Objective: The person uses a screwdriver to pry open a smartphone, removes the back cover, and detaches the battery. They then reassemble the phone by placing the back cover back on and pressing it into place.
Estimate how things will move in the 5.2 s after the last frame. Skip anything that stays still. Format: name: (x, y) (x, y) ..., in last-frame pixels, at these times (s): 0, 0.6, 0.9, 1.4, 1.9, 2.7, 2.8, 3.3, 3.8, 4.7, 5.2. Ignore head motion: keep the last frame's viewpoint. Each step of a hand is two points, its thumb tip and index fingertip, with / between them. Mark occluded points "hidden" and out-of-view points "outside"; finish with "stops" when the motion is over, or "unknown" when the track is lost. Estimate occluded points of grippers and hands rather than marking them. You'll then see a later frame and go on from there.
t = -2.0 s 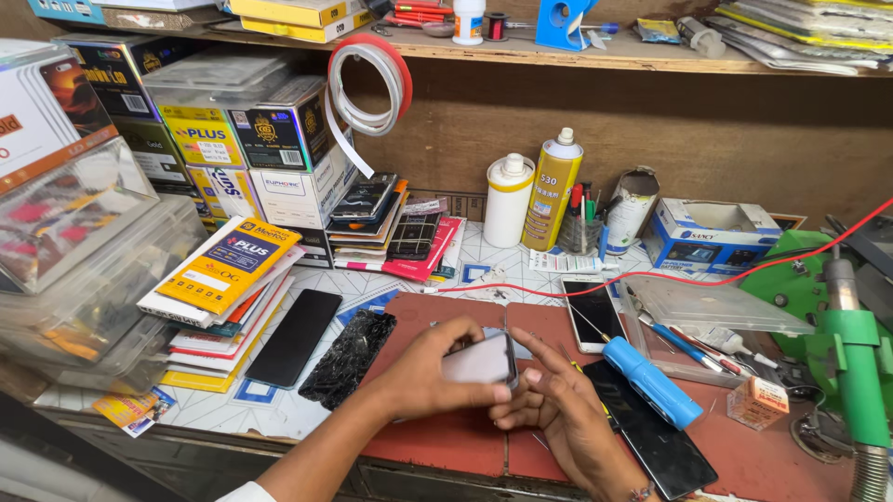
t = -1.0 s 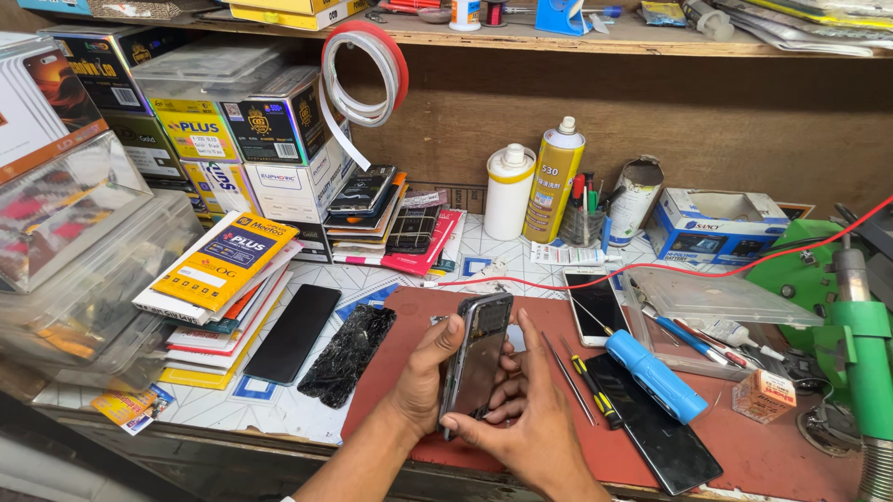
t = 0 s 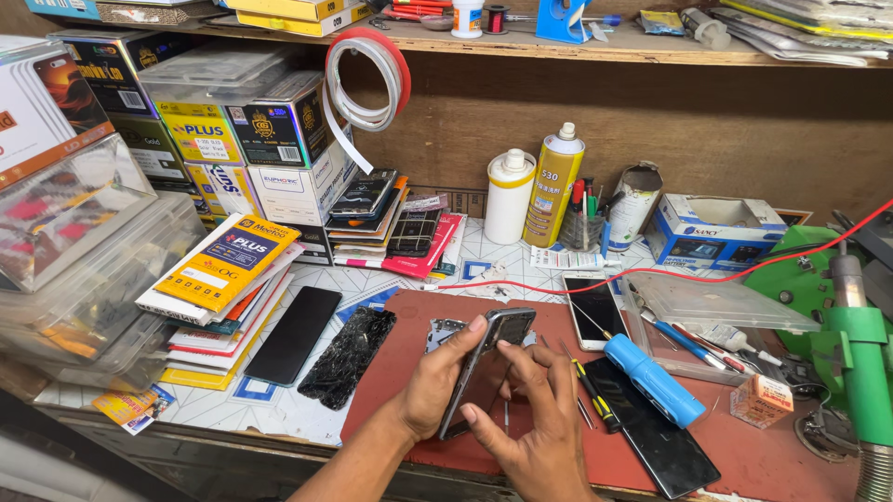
smartphone body: (483, 372) (483, 376) (485, 371) (421, 351) (419, 354) (440, 366) stops
phone back cover: (488, 372) (492, 377) (500, 376) (544, 352) (507, 346) stops
black motherboard cover plate: hidden hidden hidden (410, 301) (403, 307) (446, 317) (446, 317) (456, 322) (450, 316) (445, 314) (453, 317)
silver phone battery with yellow edges: hidden hidden hidden (422, 357) (421, 363) (438, 379) stops
left hand: (475, 319)/(523, 349) (484, 325)/(520, 345) (497, 310)/(524, 328) (369, 297)/(437, 299) (362, 304)/(431, 302) (402, 305)/(463, 316) (403, 305)/(460, 318) (413, 309)/(465, 323) (413, 310)/(464, 316) (409, 302)/(461, 315) (414, 303)/(470, 322)
right hand: (466, 415)/(504, 347) (478, 422)/(526, 347) (478, 411)/(541, 332) (556, 355)/(567, 320) (510, 324)/(507, 313) (452, 357)/(475, 307) (450, 357)/(473, 309) (454, 358)/(483, 312) (454, 378)/(461, 320) (475, 337)/(475, 336) (494, 315)/(492, 316)

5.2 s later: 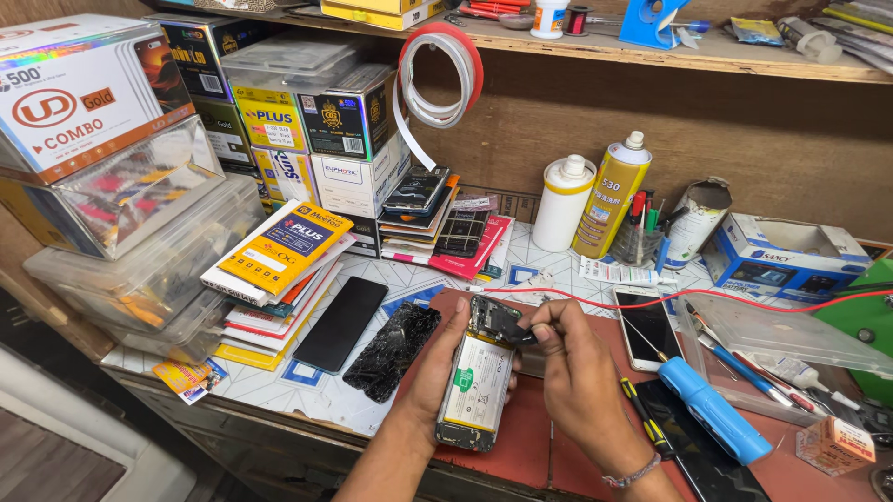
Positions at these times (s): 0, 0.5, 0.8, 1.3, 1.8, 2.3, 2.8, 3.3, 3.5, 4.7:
yellow and black screwdriver: (646, 416) (646, 416) (646, 416) (645, 414) (644, 413) (639, 361) (571, 406) (605, 333) (595, 331) (574, 326)
right hand: (540, 323)/(537, 324) (538, 348)/(538, 348) (524, 365)/(526, 367) (586, 327)/(587, 321) (632, 396)/(643, 389) (622, 363)/(645, 357) (556, 423)/(561, 397) (598, 344)/(604, 323) (592, 343)/(591, 326) (564, 335)/(589, 298)

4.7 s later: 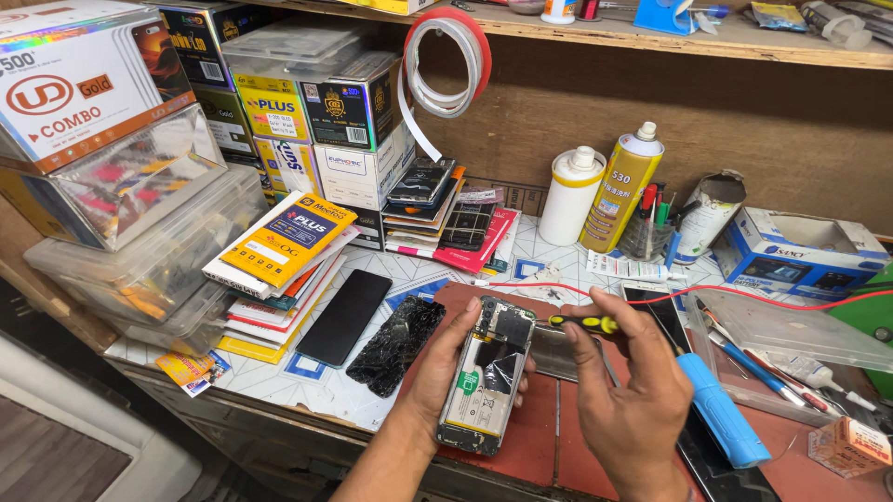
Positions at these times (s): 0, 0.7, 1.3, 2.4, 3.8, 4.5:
yellow and black screwdriver: (580, 322) (573, 314) (574, 302) (592, 326) (593, 324) (587, 319)
left hand: (470, 301)/(525, 329) (470, 302)/(528, 334) (474, 302)/(526, 336) (478, 306)/(526, 351) stops
right hand: (570, 330)/(597, 294) (562, 315)/(587, 272) (562, 310)/(588, 270) (565, 322)/(617, 299) (567, 319)/(614, 296) (568, 328)/(610, 295)

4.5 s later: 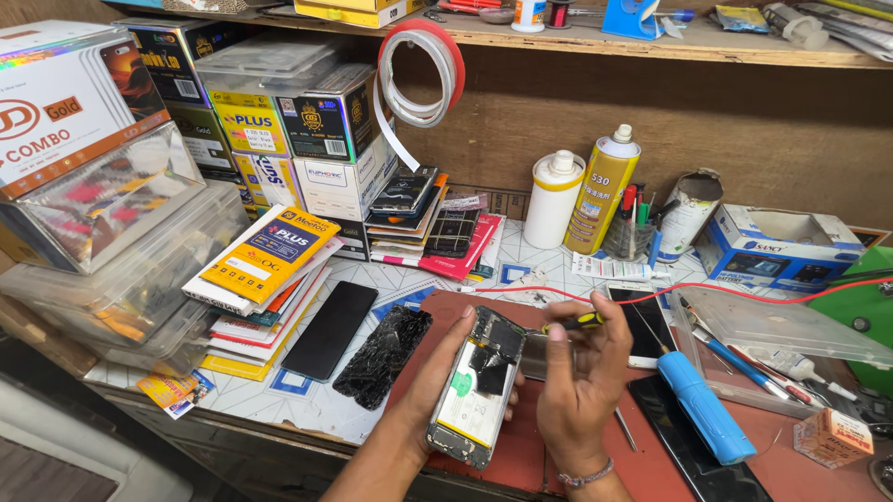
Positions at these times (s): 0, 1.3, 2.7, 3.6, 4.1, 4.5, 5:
smartphone body: (477, 388) (478, 388) (476, 392) (447, 384) (456, 386) stops
yellow and black screwdriver: (572, 322) (579, 326) (579, 331) (546, 332) (548, 337) (552, 340) (568, 337)
black motherboard cover plate: (500, 336) (502, 337) (494, 339) (458, 337) (465, 339) (468, 342) (460, 340)
silver phone battery with yellow edges: (474, 396) (475, 400) (473, 402) (447, 393) (454, 397) stops
left hand: (465, 311)/(514, 357) (466, 313)/(515, 353) (465, 314)/(530, 344) (442, 317)/(467, 318) (454, 318)/(475, 321) (462, 320)/(476, 327) (445, 319)/(471, 328)
right hand: (556, 331)/(595, 297) (574, 332)/(627, 291) (559, 330)/(605, 297) (529, 331)/(566, 311) (517, 329)/(564, 322) (520, 326)/(571, 326) (540, 321)/(585, 316)

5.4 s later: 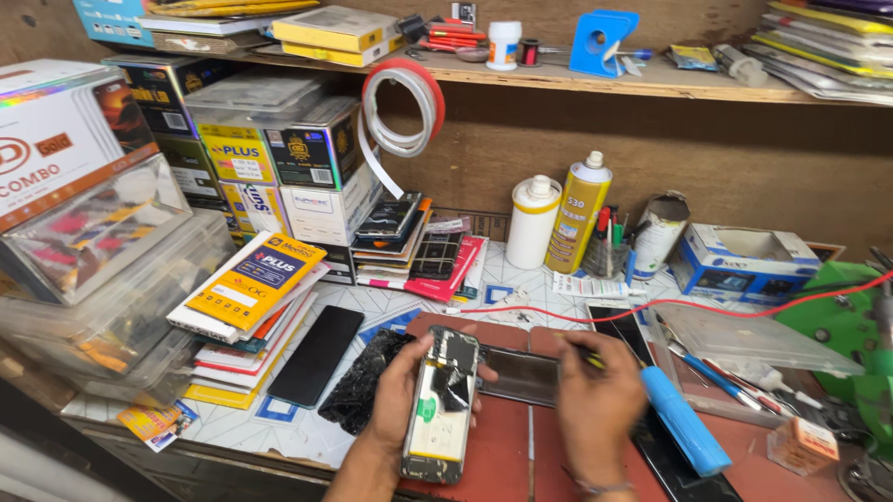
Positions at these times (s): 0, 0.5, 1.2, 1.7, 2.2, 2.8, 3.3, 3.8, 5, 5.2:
smartphone body: (441, 404) (450, 423) (453, 421) (458, 421) (456, 419) (455, 419) (455, 421) (457, 423) (465, 389) (467, 390)
yellow and black screwdriver: (589, 357) (602, 379) (594, 407) stops
black motherboard cover plate: (456, 353) (462, 368) (464, 371) (522, 326) (519, 361) stops
silver phone battery with yellow edges: (440, 416) (449, 435) (450, 433) (454, 435) (452, 435) (450, 435) (452, 439) (453, 439) (468, 397) (470, 394)
left hand: (425, 338)/(474, 326) (446, 374)/(488, 344) (437, 350)/(484, 350) (443, 345)/(504, 361) (429, 339)/(506, 357) (428, 339)/(504, 358) (434, 340)/(506, 361) (435, 340)/(507, 360) (420, 345)/(468, 311) (425, 348)/(472, 317)
right hand: (565, 341)/(572, 335) (601, 373)/(598, 364) (483, 430)/(484, 383) (552, 320)/(551, 321) (534, 391)/(533, 371) (487, 418)/(488, 392) (482, 423)/(485, 389) (476, 425)/(487, 390) (462, 428)/(467, 417) (464, 423)/(471, 425)

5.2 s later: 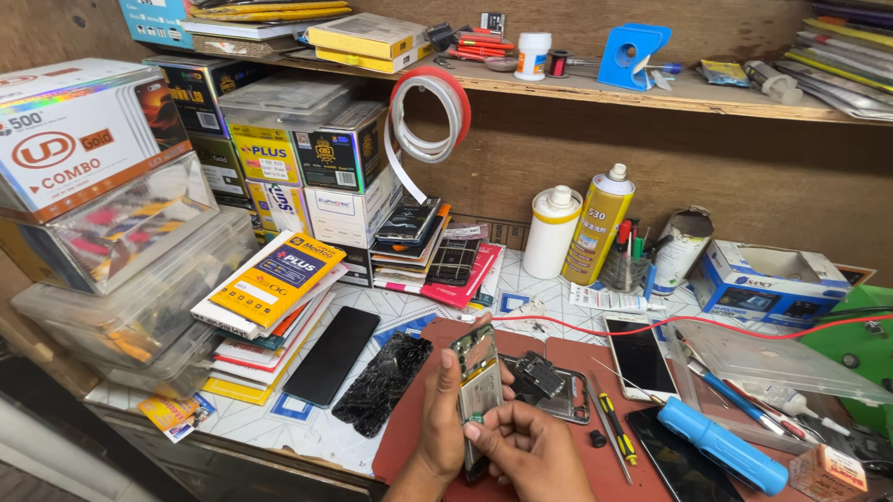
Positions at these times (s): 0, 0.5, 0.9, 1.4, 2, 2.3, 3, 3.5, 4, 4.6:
smartphone body: (479, 397) (482, 396) (509, 382) (511, 395) (504, 400) (506, 408) (513, 417) (497, 404) (491, 393) (455, 370)
silver phone battery with yellow edges: (481, 402) (485, 396) (492, 396) (501, 395) (511, 394) (513, 397) (521, 404) (565, 416) (539, 400) (581, 362)
left hand: (440, 353)/(486, 324) (450, 351)/(498, 374) (505, 375)/(501, 334) (515, 388)/(513, 355) (510, 387)/(524, 362) (524, 401)/(524, 366) (526, 405)/(541, 377) (494, 379)/(526, 366) (489, 364)/(524, 351) (438, 332)/(480, 328)
right hand: (474, 431)/(481, 434) (484, 424)/(486, 432) (527, 389)/(519, 397) (524, 409)/(500, 405) (517, 408)/(501, 418) (515, 433)/(501, 419) (525, 426)/(531, 449) (588, 400)/(586, 417) (569, 394)/(587, 401) (584, 354)/(584, 337)

